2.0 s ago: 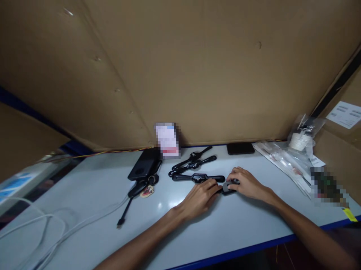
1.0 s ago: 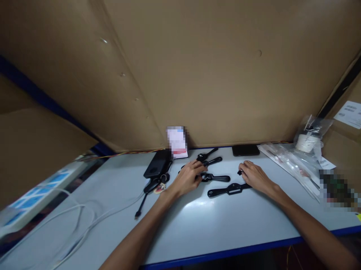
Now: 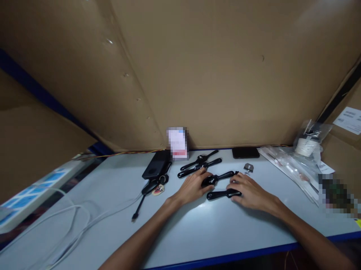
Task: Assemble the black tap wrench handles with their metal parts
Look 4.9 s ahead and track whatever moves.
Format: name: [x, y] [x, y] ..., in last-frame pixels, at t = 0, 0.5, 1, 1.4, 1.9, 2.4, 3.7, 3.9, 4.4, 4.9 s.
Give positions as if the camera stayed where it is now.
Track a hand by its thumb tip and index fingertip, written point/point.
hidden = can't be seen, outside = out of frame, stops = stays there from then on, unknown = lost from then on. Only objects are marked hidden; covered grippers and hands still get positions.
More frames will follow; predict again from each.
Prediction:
black tap wrench handle: [232, 194] [256, 182] [260, 183] stops
black tap wrench handle: [212, 179] [214, 180] [222, 190] stops
left hand: [212, 185]/[213, 176] [214, 186]/[215, 177] [221, 198]/[223, 190] [220, 198]/[223, 192] [224, 200]/[223, 187] [222, 199]/[225, 185] [220, 198]/[222, 187] stops
right hand: [233, 193]/[228, 190] [247, 180]/[245, 182] [223, 193]/[225, 192] [226, 192]/[226, 192] [230, 191]/[222, 192] [226, 189]/[227, 191] [233, 191]/[222, 195] [233, 189]/[223, 194] [235, 186]/[225, 191] [231, 185]/[224, 188]

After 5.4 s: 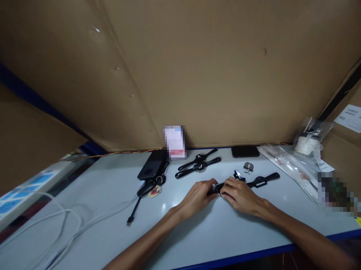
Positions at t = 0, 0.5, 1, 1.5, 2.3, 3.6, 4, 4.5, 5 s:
black tap wrench handle: [219, 188] [218, 186] [219, 184] [215, 178] [217, 176] [217, 168] stops
black tap wrench handle: [200, 167] [200, 167] [200, 167] [200, 167] [200, 167] [202, 168] [197, 177] [182, 212] [193, 224]
slotted silver metal plate: hidden [222, 191] [224, 191] [224, 190] [223, 188] [223, 188] [226, 183] [229, 179] [233, 177]
small black clamp cap: hidden hidden [224, 188] [224, 187] [248, 175] stops
small silver screw: hidden hidden hidden hidden [240, 168] hidden [260, 167] stops
left hand: [215, 194]/[217, 190] [213, 193]/[218, 187] [215, 192]/[219, 181] [211, 185]/[214, 175] [214, 182]/[214, 177] [210, 168]/[210, 162] [191, 184]/[198, 176] [170, 226]/[178, 211] [174, 236]/[190, 220]
right hand: [222, 194]/[221, 196] [225, 191]/[220, 191] [221, 191]/[222, 189] [225, 195]/[222, 194] [242, 168]/[239, 168] [254, 162]/[251, 165] [223, 205]/[216, 197] [230, 193]/[229, 184] [219, 196]/[216, 182]

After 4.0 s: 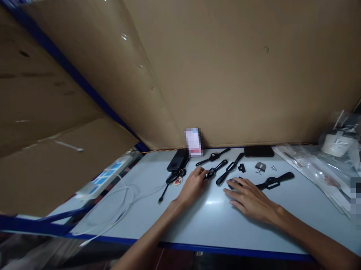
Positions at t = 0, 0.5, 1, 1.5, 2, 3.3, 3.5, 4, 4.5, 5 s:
black tap wrench handle: [210, 173] [197, 202] [205, 213] [222, 200] [223, 201] [224, 202] stops
slotted silver metal plate: [236, 181] [239, 177] [243, 175] [248, 174] stops
left hand: [205, 179]/[211, 173] [187, 212]/[193, 200] [188, 220]/[202, 209] [213, 206]/[220, 197] [218, 210]/[223, 201] [219, 210]/[224, 200] [219, 210]/[224, 200] [219, 209]/[223, 200] [219, 209]/[223, 201] [218, 209]/[220, 203]
right hand: [231, 201]/[225, 192] [240, 190]/[239, 182] [228, 192]/[227, 179] [230, 193]/[232, 194] [227, 201]/[226, 201] [236, 199]/[227, 205] [237, 200]/[229, 208] [237, 198]/[225, 205] [236, 196]/[228, 204] [234, 196]/[229, 197]

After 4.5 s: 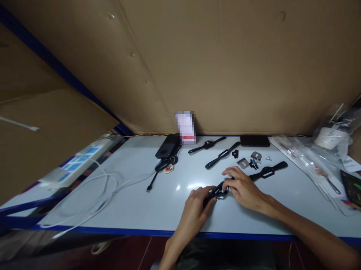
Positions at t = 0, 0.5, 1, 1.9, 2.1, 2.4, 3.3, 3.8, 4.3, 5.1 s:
black tap wrench handle: [220, 191] [219, 192] [216, 192] [217, 188] [214, 189] [215, 188] [214, 190] stops
left hand: [214, 197]/[217, 189] [212, 197]/[214, 191] [213, 196]/[212, 193] [212, 196]/[213, 190] [211, 196]/[212, 189] [211, 196]/[213, 188] [212, 195]/[213, 188] [211, 197]/[209, 188] [209, 198]/[207, 188] [212, 196]/[215, 186]
right hand: [231, 185]/[223, 192] [229, 185]/[224, 186] [214, 198]/[219, 190] [220, 189]/[218, 189] [218, 191]/[217, 188] [221, 190]/[216, 192] [219, 192]/[214, 188] [213, 194]/[215, 190] [216, 192]/[214, 188] [220, 188]/[215, 187]

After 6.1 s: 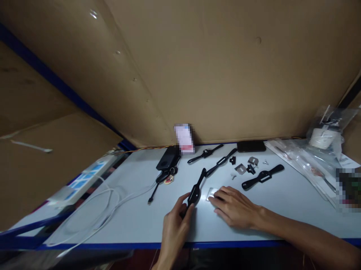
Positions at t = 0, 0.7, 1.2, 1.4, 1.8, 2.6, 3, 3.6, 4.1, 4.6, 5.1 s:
black tap wrench handle: [195, 195] [182, 183] stops
black tap wrench handle: [207, 153] [207, 153] [207, 153] [207, 154] [206, 153] [224, 175] [226, 179] [224, 177] [221, 178] [224, 183] [224, 184]
slotted silver metal plate: [212, 194] [202, 183] hidden hidden hidden [193, 178] stops
small black clamp cap: [217, 197] [200, 183] [198, 174] [197, 171] stops
left hand: [194, 201]/[192, 195] [201, 198]/[203, 188] [205, 164]/[207, 155] [206, 158]/[206, 152] [205, 157]/[204, 152] [222, 182]/[223, 173] [223, 186]/[224, 180] [222, 183]/[220, 177] [222, 185]/[217, 180] [223, 188]/[220, 182] [225, 190]/[222, 181]
right hand: [215, 213]/[208, 204] [220, 195]/[222, 177] [221, 191]/[223, 177] [222, 191]/[224, 176] [225, 191]/[228, 173] [241, 169]/[240, 173] [226, 179]/[225, 178] [225, 178]/[222, 175] [237, 174]/[227, 168] [225, 182]/[223, 182] [233, 179]/[225, 182]

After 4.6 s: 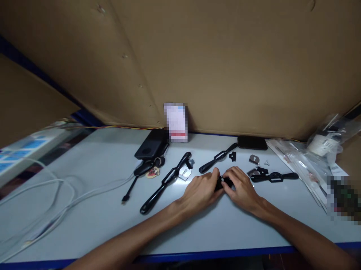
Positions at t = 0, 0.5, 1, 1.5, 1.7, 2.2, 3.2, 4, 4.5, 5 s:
left hand: [219, 187]/[216, 179] [222, 190]/[219, 179] [221, 189]/[217, 177] [221, 188]/[218, 177] [222, 189]/[218, 176] [221, 189]/[219, 175] [222, 189]/[221, 172] [220, 188]/[219, 174] stops
right hand: [224, 181]/[222, 181] [233, 178]/[225, 181] [235, 181]/[224, 167] [229, 186]/[221, 168] [232, 179]/[226, 160] [232, 180]/[222, 163] [233, 173]/[226, 173] [232, 182]/[221, 186] [232, 183]/[223, 187] [223, 182]/[218, 183]

